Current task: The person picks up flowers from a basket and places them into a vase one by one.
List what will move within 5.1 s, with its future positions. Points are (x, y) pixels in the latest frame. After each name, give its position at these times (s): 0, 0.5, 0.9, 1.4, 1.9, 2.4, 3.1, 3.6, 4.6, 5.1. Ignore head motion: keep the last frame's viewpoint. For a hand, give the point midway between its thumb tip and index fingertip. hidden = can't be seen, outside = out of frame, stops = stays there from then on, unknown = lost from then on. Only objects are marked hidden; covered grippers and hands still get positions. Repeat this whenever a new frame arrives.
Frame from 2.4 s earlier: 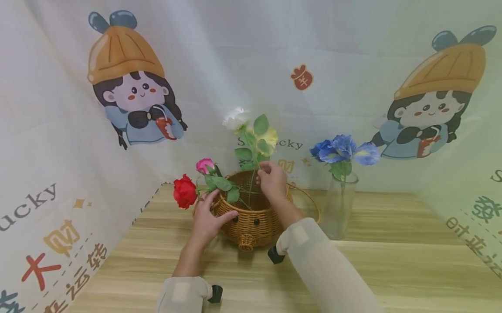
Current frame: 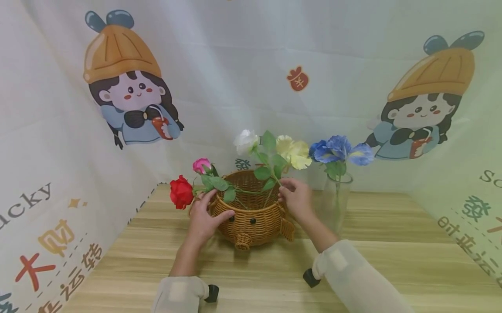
white rose: (263, 160) (270, 167) (273, 171) (268, 170) (262, 165) (255, 161) (253, 160) (253, 160) (269, 160) (280, 173)
yellow flower: (290, 159) (296, 166) (307, 182) (304, 172) stops
left hand: (221, 196) (221, 196) (221, 197) (223, 197) (226, 199) (225, 198) (227, 201) (239, 202) (244, 203) (244, 203)
right hand: (272, 184) (278, 190) (282, 194) (278, 192) (273, 188) (266, 185) (265, 183) (265, 184) (278, 183) (292, 193)

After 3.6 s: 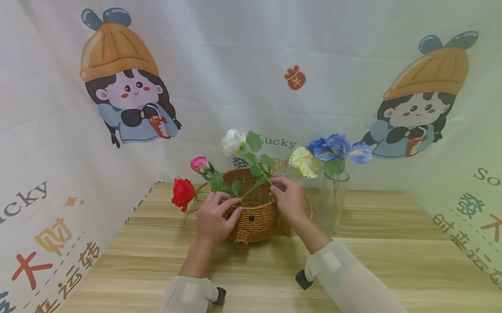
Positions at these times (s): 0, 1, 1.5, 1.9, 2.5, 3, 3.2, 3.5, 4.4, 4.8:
white rose: (251, 159) (266, 158) (278, 171) (286, 168) (323, 145) (355, 125) (353, 121) (359, 104) (375, 95) (361, 111)
right hand: (263, 183) (276, 182) (289, 191) (296, 191) (317, 177) (338, 158) (341, 153) (345, 139) (346, 132) (338, 146)

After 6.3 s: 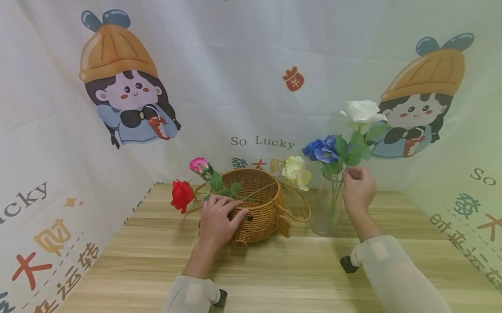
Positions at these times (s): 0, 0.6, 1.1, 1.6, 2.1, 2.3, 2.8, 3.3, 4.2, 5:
white rose: (357, 139) (353, 156) stops
yellow flower: (290, 175) (290, 175) (290, 175) (290, 175) (290, 175) (290, 175) (290, 174) (290, 174) (284, 158) (282, 154)
right hand: (334, 170) (335, 174) (326, 177) (302, 180) (280, 178) (275, 178) (270, 178) (266, 177) (270, 173) (269, 170)

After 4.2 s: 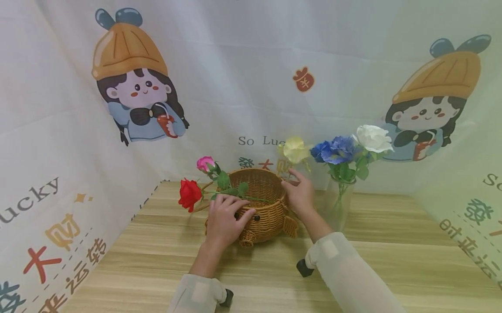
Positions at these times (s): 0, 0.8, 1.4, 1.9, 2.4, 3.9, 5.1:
yellow flower: (292, 158) (290, 155) (295, 146) (309, 139) (330, 129) (422, 118) (404, 140)
right hand: (277, 174) (277, 170) (281, 163) (291, 156) (306, 148) (383, 135) (367, 154)

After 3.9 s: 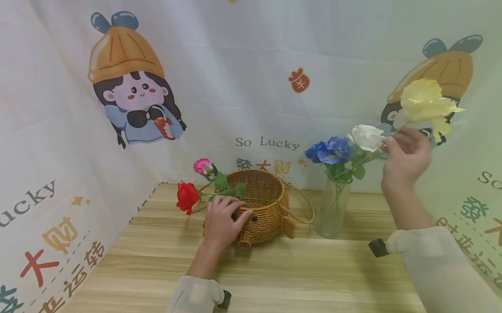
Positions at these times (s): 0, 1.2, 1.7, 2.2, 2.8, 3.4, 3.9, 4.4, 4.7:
yellow flower: (416, 117) (398, 140) (384, 150) (379, 154) (376, 166) stops
right hand: (377, 135) (363, 153) (351, 161) (346, 166) (343, 177) (329, 187) (309, 186) (289, 182) (270, 176)

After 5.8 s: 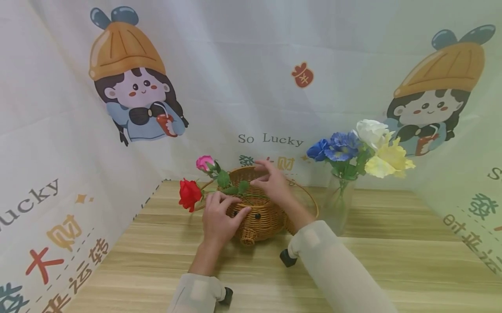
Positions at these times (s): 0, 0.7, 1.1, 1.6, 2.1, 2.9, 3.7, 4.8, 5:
red rose: (199, 193) (199, 193) (199, 193) (200, 193) (200, 192) (201, 176) (208, 168) (209, 166) (212, 160)
right hand: (247, 170) (247, 178) (246, 181) (244, 184) (243, 184) (239, 183) (241, 178) (244, 188) (245, 185)

